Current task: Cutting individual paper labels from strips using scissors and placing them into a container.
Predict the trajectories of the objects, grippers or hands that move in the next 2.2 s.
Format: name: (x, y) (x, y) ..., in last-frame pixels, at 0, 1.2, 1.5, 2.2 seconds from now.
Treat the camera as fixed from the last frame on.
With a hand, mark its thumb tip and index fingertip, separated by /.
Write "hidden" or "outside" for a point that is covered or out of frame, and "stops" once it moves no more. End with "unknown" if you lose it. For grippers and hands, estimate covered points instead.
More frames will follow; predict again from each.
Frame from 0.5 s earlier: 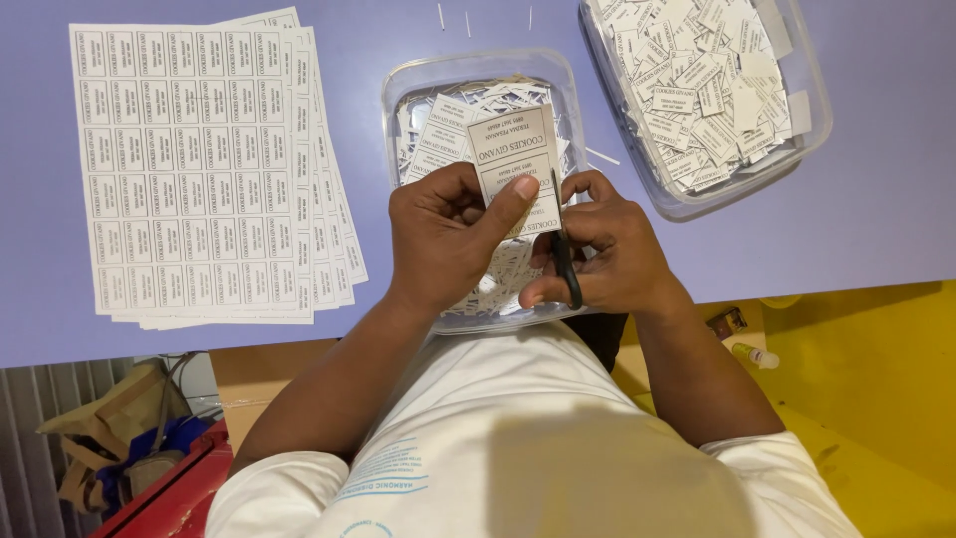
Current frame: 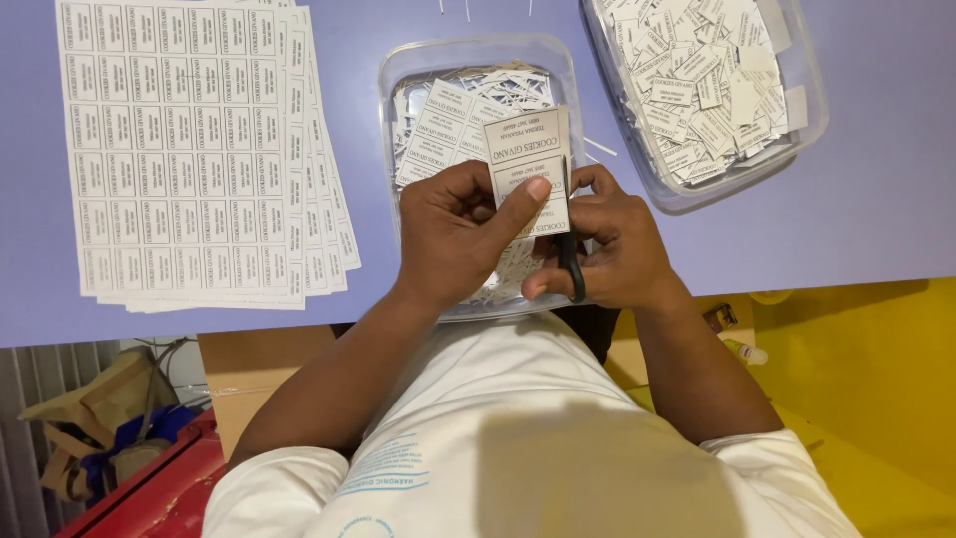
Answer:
printed paper label strip: (529, 170) (511, 195) stops
left hand: (531, 189)/(514, 212) (501, 176)/(494, 202) stops

